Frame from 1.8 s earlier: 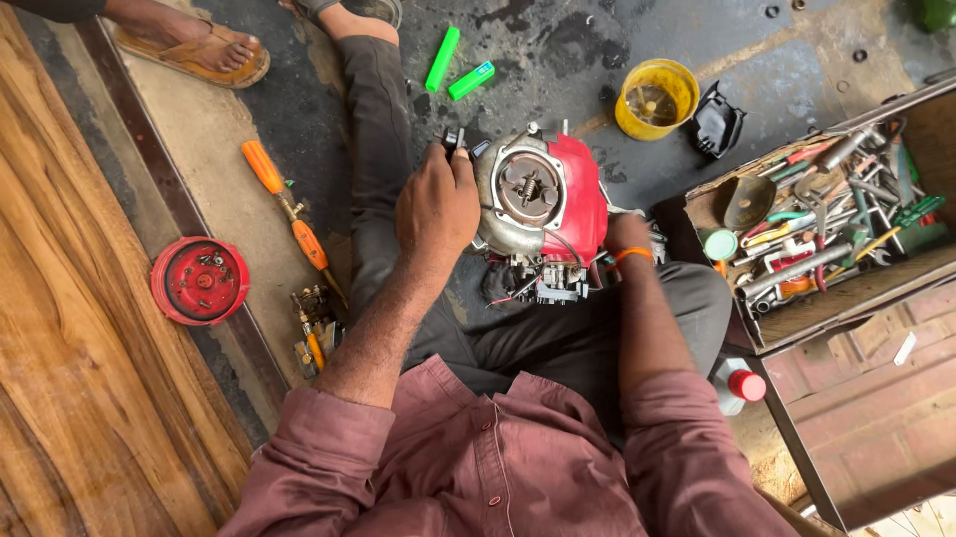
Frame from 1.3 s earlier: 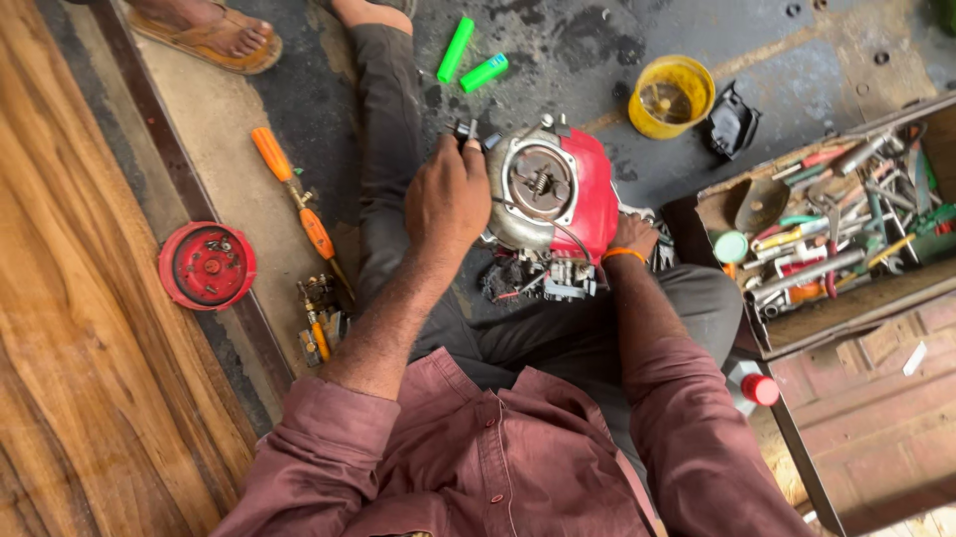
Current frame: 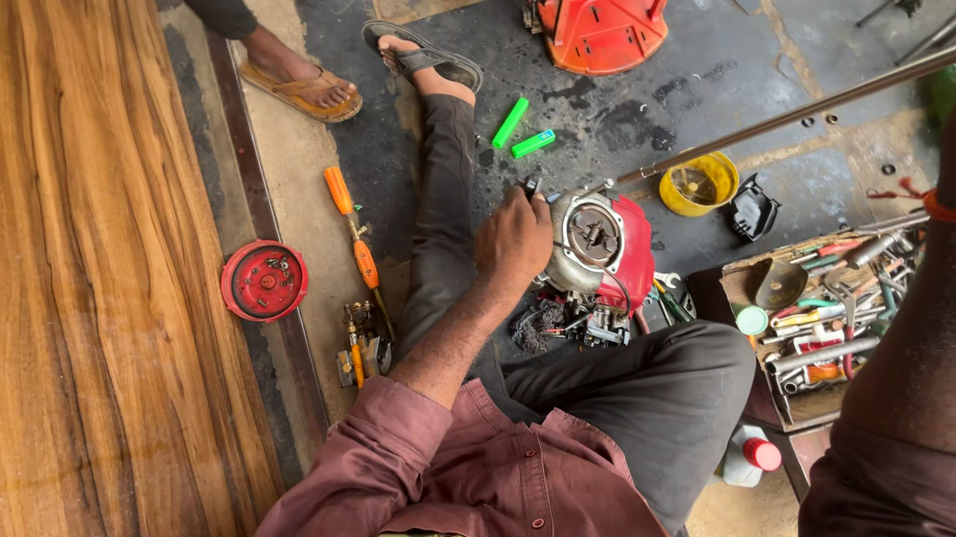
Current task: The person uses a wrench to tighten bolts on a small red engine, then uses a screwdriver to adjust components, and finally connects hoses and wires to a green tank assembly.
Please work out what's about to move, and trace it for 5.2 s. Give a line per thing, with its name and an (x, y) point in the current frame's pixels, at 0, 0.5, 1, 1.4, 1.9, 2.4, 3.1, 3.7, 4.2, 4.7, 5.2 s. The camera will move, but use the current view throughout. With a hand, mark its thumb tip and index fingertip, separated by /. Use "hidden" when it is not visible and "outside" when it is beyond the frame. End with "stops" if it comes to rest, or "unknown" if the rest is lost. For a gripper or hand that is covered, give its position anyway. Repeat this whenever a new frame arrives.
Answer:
long T-handle socket wrench: (799, 112) (784, 118) (766, 116) (780, 116) (777, 108) (766, 98) (761, 115) (743, 128) (750, 125) (723, 109) (734, 185)
right hand: (897, 56)/(879, 73) (902, 48)/(881, 63) outside outside outside outside outside/(898, 30) outside/(899, 6) (939, 46)/(890, 8) (914, 33)/(828, 61) (949, 58)/(873, 117)

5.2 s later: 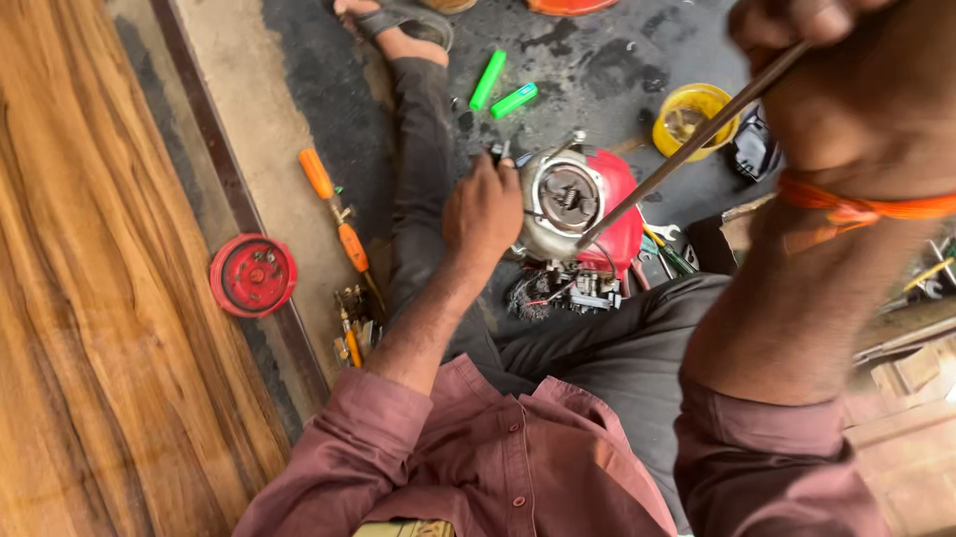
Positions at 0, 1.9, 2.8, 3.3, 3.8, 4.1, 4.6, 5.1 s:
long T-handle socket wrench: (710, 130) (700, 61) (712, 67) (719, 70) (712, 62) (713, 61) (713, 63) (737, 73)
right hand: outside/(862, 33) outside unknown

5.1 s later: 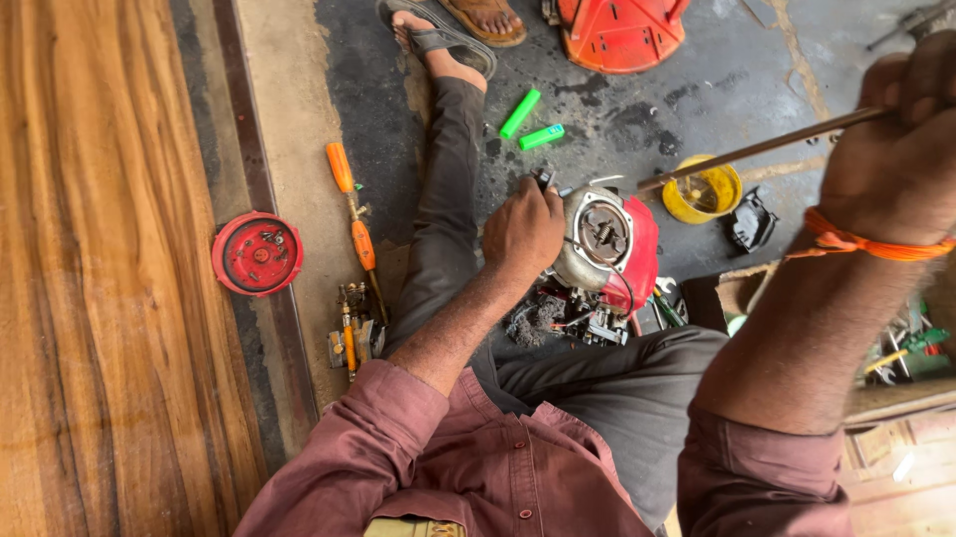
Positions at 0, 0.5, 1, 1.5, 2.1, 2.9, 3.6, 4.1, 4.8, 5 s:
small red engine: (602, 252) (598, 254) (598, 255) (591, 257) (590, 221) (574, 225) (581, 217) (587, 229) (520, 242) (471, 262)
long T-handle socket wrench: (784, 140) (704, 219) (665, 257) (650, 265) stops
left hand: (549, 191)/(534, 198) (545, 192)/(530, 203) (541, 190)/(526, 198) (539, 197)/(525, 202) (544, 253)/(543, 254) (522, 258)/(532, 270) (513, 276)/(514, 273) (525, 142)/(524, 162) (472, 195)/(510, 215) (392, 218)/(445, 221)
right hand: outside/(943, 125) (762, 202)/(746, 203) (632, 262)/(641, 262) (648, 288)/(592, 280) (662, 159)/(635, 182) (685, 216)/(657, 196) (694, 223)/(666, 199) (655, 282)/(630, 274) (562, 268)/(571, 248) (546, 293)/(536, 278)

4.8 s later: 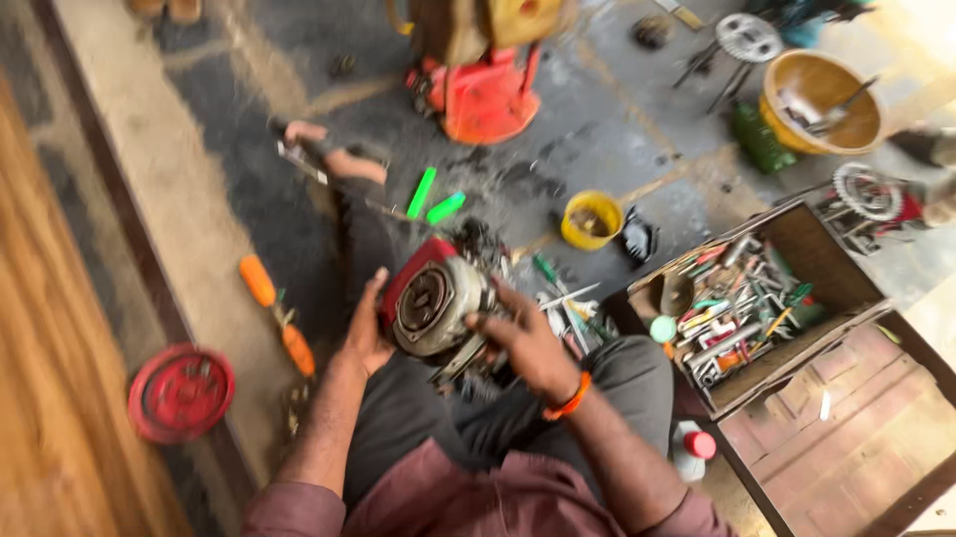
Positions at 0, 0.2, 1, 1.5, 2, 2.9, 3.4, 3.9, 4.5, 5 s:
small red engine: (438, 306) (394, 337) (207, 326) (249, 336) (246, 343) (225, 344) stops
metal sprocket stand with legs: hidden hidden (461, 313) (461, 313) (461, 313) (486, 219) (386, 205) (196, 228) stops
plain green plastic stick: (421, 192) (421, 192) (421, 192) (421, 192) (421, 192) (421, 192) (421, 192) (420, 208) (549, 220) (562, 263)
green plastic stick with blue label: (445, 207) (445, 207) (445, 207) (445, 207) (445, 207) (445, 207) (445, 207) (500, 221) (578, 240) (585, 255)
left hand: (384, 274)/(426, 283) (310, 316)/(365, 304) (129, 328)/(140, 330) (196, 323)/(168, 345) (211, 331)/(168, 352) (96, 376)/(54, 364) (344, 387)/(322, 331) (287, 305)/(253, 268) (262, 304)/(229, 266) (247, 326)/(262, 306)
right hand: (477, 320)/(484, 300) (466, 348)/(456, 336) (287, 264)/(259, 287) (306, 287)/(295, 306) (394, 312)/(400, 290) (475, 267)/(494, 242) (388, 258)/(401, 234) (398, 224)/(384, 189) (560, 246)/(564, 232) (526, 311)/(537, 296)

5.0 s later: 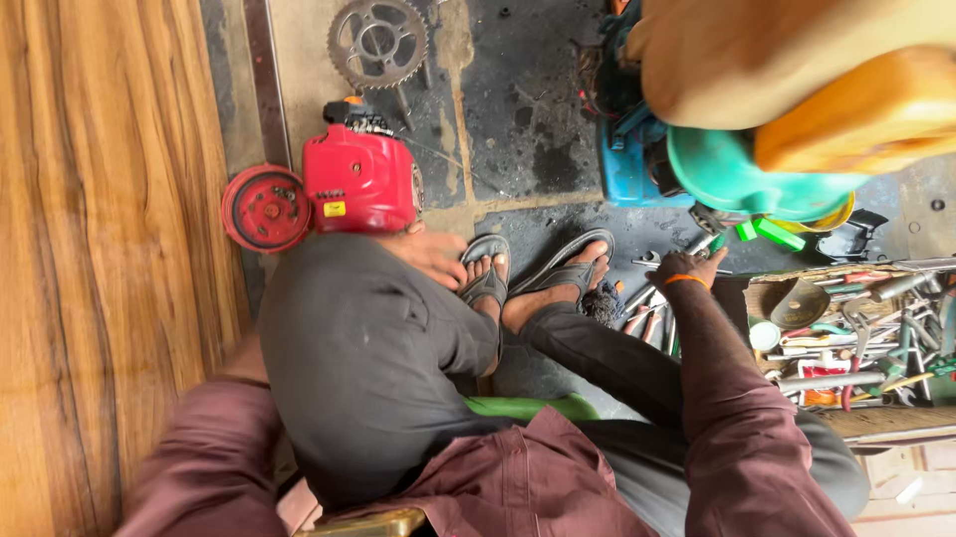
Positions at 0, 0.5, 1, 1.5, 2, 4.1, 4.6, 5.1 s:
sprayer with beige tank and blue-green base: (769, 112) (769, 112) (787, 112) (754, 103) (756, 114) (696, 154) (685, 155) (709, 146)
left hand: (412, 177)/(418, 157) (382, 133)/(412, 140) outside outside (677, 7)/outside (656, 60)/(635, 43) (571, 203)/(555, 189) (574, 206)/(562, 193)
right hand: (642, 264)/(658, 252) (751, 247)/(717, 245) (754, 257)/(720, 257) (629, 354)/(658, 350) (694, 318)/(684, 292) (588, 217)/(584, 223) (581, 213)/(583, 211) (590, 231)/(599, 228)

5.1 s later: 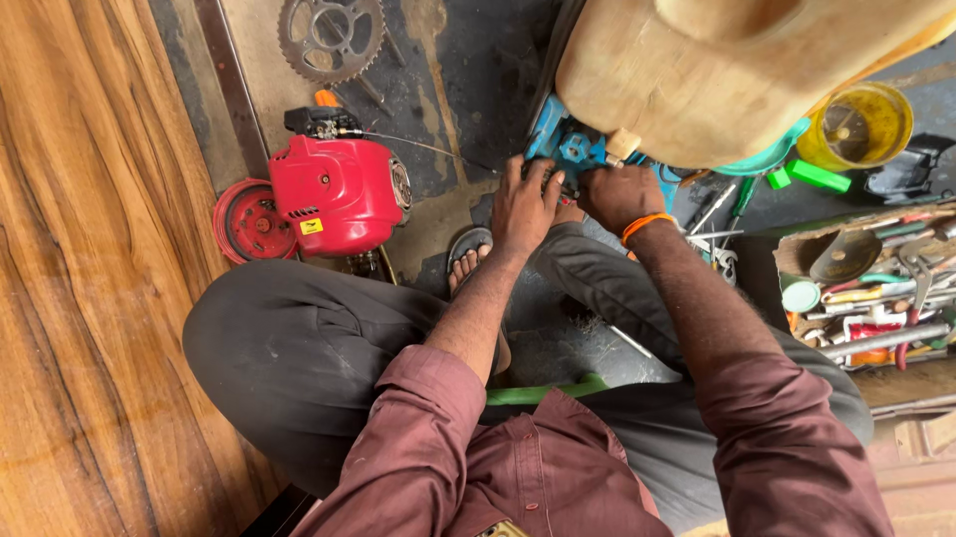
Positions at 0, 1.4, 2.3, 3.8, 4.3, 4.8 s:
sprayer with beige tank and blue-green base: (687, 90) (703, 66) (681, 85) (676, 92) (682, 87) (684, 84)
left hand: (558, 177)/(545, 164) (569, 185)/(563, 184) (558, 178)/(562, 184) (569, 173)/(561, 175) (575, 179)/(575, 178) (569, 189)/(567, 179)
right hand: (582, 200)/(592, 194) (582, 184)/(583, 185) (587, 191)/(589, 190) (590, 179)/(595, 184) (588, 206)/(594, 190) (596, 201)/(592, 182)

